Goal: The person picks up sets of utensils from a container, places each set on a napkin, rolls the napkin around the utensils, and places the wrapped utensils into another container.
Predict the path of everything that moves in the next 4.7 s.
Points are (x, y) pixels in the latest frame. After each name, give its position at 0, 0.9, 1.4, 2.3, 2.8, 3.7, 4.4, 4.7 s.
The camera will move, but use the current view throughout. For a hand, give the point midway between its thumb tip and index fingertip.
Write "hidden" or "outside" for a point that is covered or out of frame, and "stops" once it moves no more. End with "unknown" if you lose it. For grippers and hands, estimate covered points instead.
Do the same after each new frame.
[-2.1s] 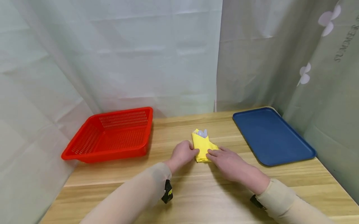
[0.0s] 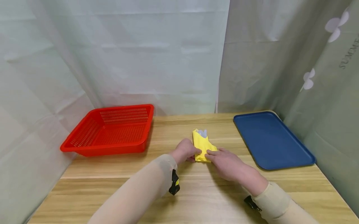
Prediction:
yellow napkin-wrapped utensil bundle: (203, 145) (202, 144) (203, 144) (198, 140) (193, 134) (190, 133) stops
left hand: (192, 153) (195, 151) (196, 151) (194, 147) (190, 142) stops
right hand: (204, 161) (204, 163) (203, 162) (200, 159) (195, 148) (194, 144) stops

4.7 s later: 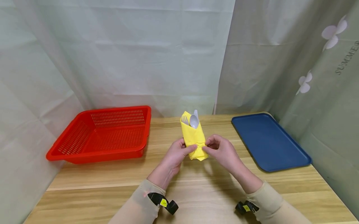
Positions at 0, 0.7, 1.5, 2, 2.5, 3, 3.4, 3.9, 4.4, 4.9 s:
yellow napkin-wrapped utensil bundle: (193, 136) (193, 135) (192, 137) (192, 137) (191, 136) (185, 136) (181, 132) (169, 130) (156, 129) (145, 127)
left hand: (191, 144) (191, 143) (191, 142) (191, 143) (190, 142) (184, 142) (179, 139) (167, 138) (153, 135) (142, 133)
right hand: (199, 147) (199, 147) (197, 150) (196, 150) (196, 150) (195, 148) (191, 147) (178, 147) (164, 149) (153, 150)

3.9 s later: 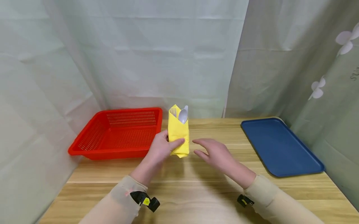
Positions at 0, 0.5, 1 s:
yellow napkin-wrapped utensil bundle: (179, 131) (167, 129) (157, 127)
left hand: (177, 138) (164, 135) (154, 133)
right hand: (188, 147) (174, 149) (163, 150)

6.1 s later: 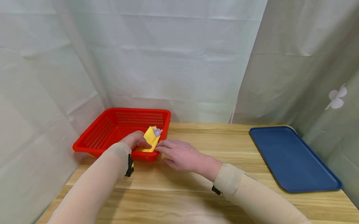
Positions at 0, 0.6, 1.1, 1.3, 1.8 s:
left hand: (142, 143) (141, 143) (141, 143) (140, 143) (135, 143)

